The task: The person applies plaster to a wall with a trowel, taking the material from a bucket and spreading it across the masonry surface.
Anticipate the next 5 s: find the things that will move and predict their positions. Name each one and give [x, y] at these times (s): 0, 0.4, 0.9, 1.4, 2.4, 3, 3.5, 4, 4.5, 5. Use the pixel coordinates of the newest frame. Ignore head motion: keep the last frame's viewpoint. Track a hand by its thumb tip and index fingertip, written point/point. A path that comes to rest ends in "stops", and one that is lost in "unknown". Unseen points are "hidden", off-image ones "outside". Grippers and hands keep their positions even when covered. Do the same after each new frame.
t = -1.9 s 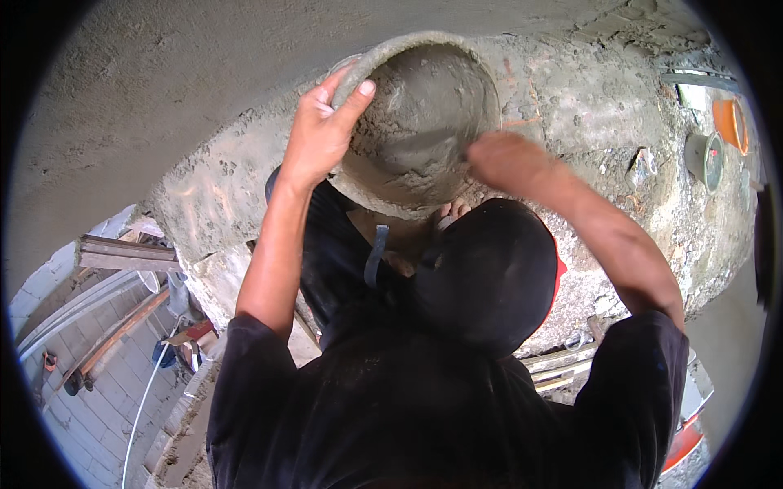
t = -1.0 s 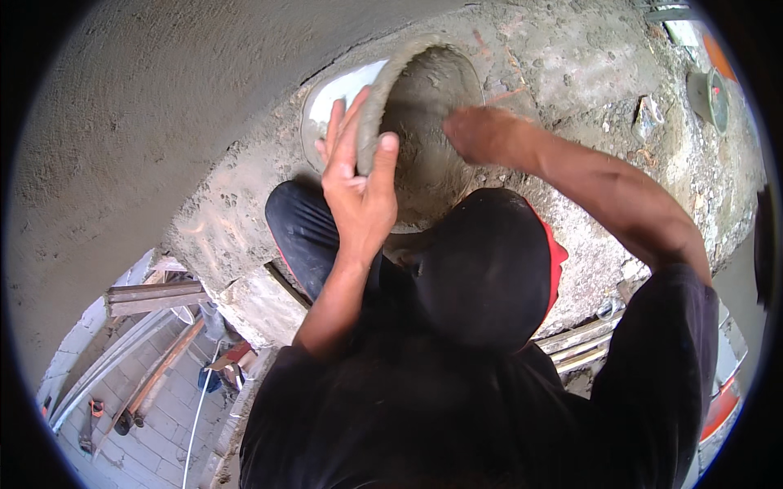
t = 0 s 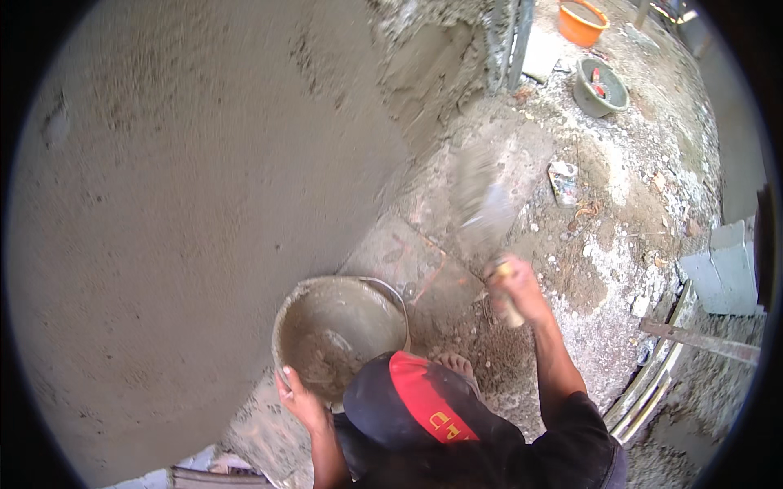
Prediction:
grey mortar-coated bucket: [340, 336] [342, 333] [339, 334] [336, 339] [338, 343] [340, 339] [345, 313] [368, 300] [364, 324] [374, 322]
trowel with wooden handle: [487, 222] [607, 153] [509, 127] [492, 116] [480, 82] [467, 49] [409, 180] [371, 265] [407, 331] [408, 358]
left hand: [286, 367]/[279, 364] [286, 366]/[284, 355] [284, 366]/[281, 359] [286, 369]/[284, 361] [282, 378]/[281, 369] [287, 372]/[289, 361] [291, 359]/[282, 349] [347, 331]/[328, 296] [356, 353]/[334, 318] [384, 366]/[376, 337]
right hand: [493, 278]/[488, 271] [563, 140]/[566, 146] [490, 161]/[488, 167] [486, 130]/[487, 133] [476, 93]/[477, 95] [467, 68]/[474, 72] [430, 229]/[439, 218] [421, 286]/[406, 267] [438, 334]/[435, 321] [418, 375]/[419, 361]

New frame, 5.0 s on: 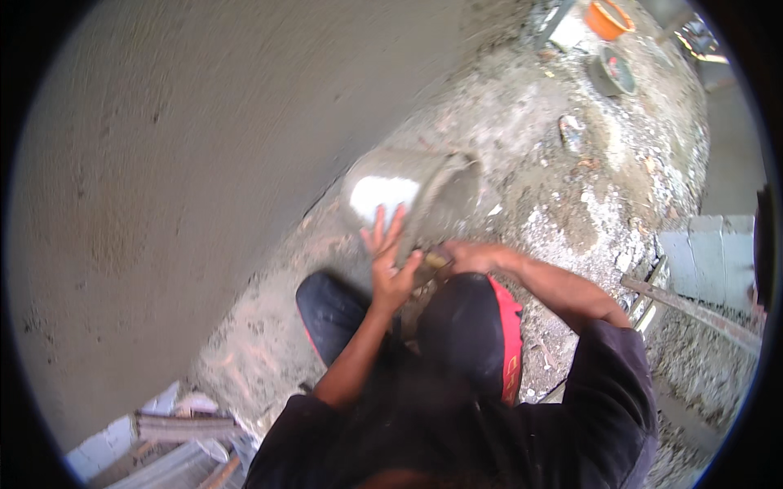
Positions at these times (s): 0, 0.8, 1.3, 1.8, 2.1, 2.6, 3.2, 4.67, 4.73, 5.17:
grey mortar-coated bucket: [414, 202] [410, 178] [414, 183] [392, 192] [403, 186] [402, 183] [407, 183] [400, 178] [419, 181] [541, 259]
trowel with wooden handle: [428, 258] [648, 162] [544, 79] [498, 45] [522, 21] outside [481, 45] [558, 352] [556, 412] outside
left hand: [420, 253]/[412, 220] [347, 193]/[330, 191] [356, 207]/[341, 199] [339, 222]/[326, 213] [345, 210]/[335, 203] [348, 210]/[333, 200] [354, 206]/[336, 199] [360, 224]/[355, 229] [367, 225]/[361, 228] [450, 276]/[443, 268]
right hand: [440, 275]/[437, 263] [623, 137]/[632, 140] [534, 92]/[541, 95] [508, 53]/[499, 55] [532, 25]/[526, 29] outside/[516, 1] [483, 48]/[483, 52] [567, 381]/[567, 378] [558, 429]/[558, 427] outside

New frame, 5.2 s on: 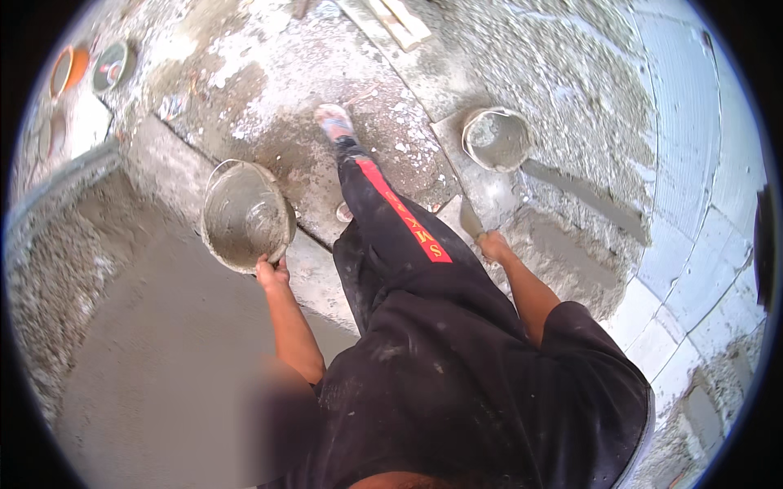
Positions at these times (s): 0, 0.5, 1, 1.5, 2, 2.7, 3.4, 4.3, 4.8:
grey mortar-coated bucket: [246, 216] [405, 95] [452, 91] stops
trowel with wooden handle: [472, 222] [512, 178] [497, 133] stops
left hand: [263, 253]/[265, 246] [371, 131]/[372, 139] [402, 137]/[386, 126] [335, 225]/[320, 225] [264, 191]/[294, 197] [81, 134]/[104, 108] unknown
right hand: [474, 237]/[481, 240] [504, 185]/[503, 192] [506, 191]/[507, 186] [411, 163]/[411, 152] [283, 63]/[298, 89] outside unknown

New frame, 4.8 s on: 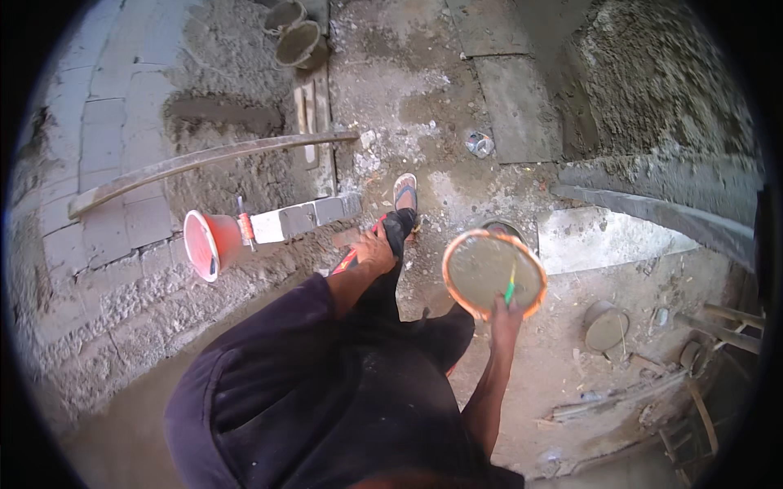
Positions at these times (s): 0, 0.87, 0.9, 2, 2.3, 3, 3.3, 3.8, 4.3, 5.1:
orange bucket with green handle grip: [493, 275] [441, 144] stops
left hand: [395, 258]/[375, 221] [366, 227]/[346, 208] [364, 224]/[345, 207] [320, 28]/[325, 11] outside outside outside outside outside outside
right hand: [497, 292]/[495, 297] [432, 100]/[441, 98] [430, 100]/[439, 99] [444, 182]/[442, 211] [397, 87]/[394, 94] [294, 24]/[294, 23] [284, 28]/[290, 24] [292, 31]/[300, 30] [278, 16]/[283, 13] [285, 36]/[291, 37]

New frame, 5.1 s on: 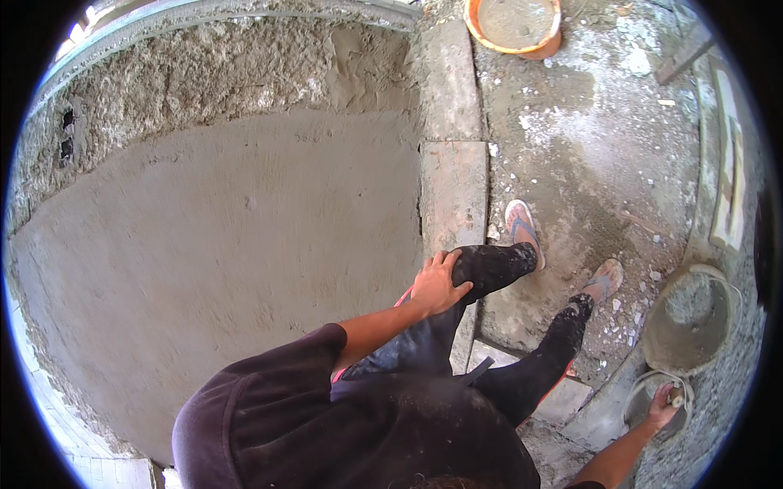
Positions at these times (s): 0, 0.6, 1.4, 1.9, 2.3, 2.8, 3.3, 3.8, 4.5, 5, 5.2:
trowel with wooden handle: [674, 399] [568, 399] outside [485, 26] [443, 12] [325, 95] [508, 13] [476, 22] [321, 85] [508, 26] [484, 23]
left hand: [468, 285]/[456, 251] [361, 243]/[345, 220] [182, 177]/[153, 193] [170, 176]/[145, 183] [179, 183]/[151, 192] [173, 173]/[144, 181] [167, 171]/[139, 180] [168, 178]/[141, 184] [159, 191]/[132, 201] unknown
right hand: [679, 394]/[676, 385] [570, 418]/[590, 414] [534, 0]/[550, 2] [523, 52]/[532, 67] [506, 51]/[508, 59] [340, 133]/[349, 128] [555, 54]/[566, 60] [518, 62]/[520, 66] [336, 108]/[348, 103] [546, 62]/[555, 67] [526, 68]/[532, 75]

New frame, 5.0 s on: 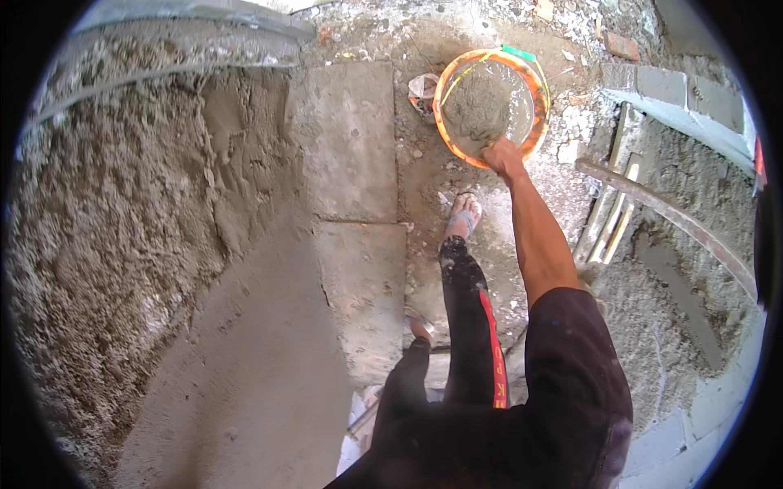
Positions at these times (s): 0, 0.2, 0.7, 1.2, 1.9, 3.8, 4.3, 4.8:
trowel with wooden handle: [489, 132] [476, 140] [555, 172] [304, 145] [225, 138] [400, 238] [468, 142] [525, 149]
right hand: [494, 153]/[498, 155] [483, 171]/[484, 175] [497, 201]/[504, 201] [286, 193]/[296, 188] [229, 159]/[246, 155] [396, 269]/[404, 255] [473, 159]/[477, 156] [501, 202]/[500, 207]

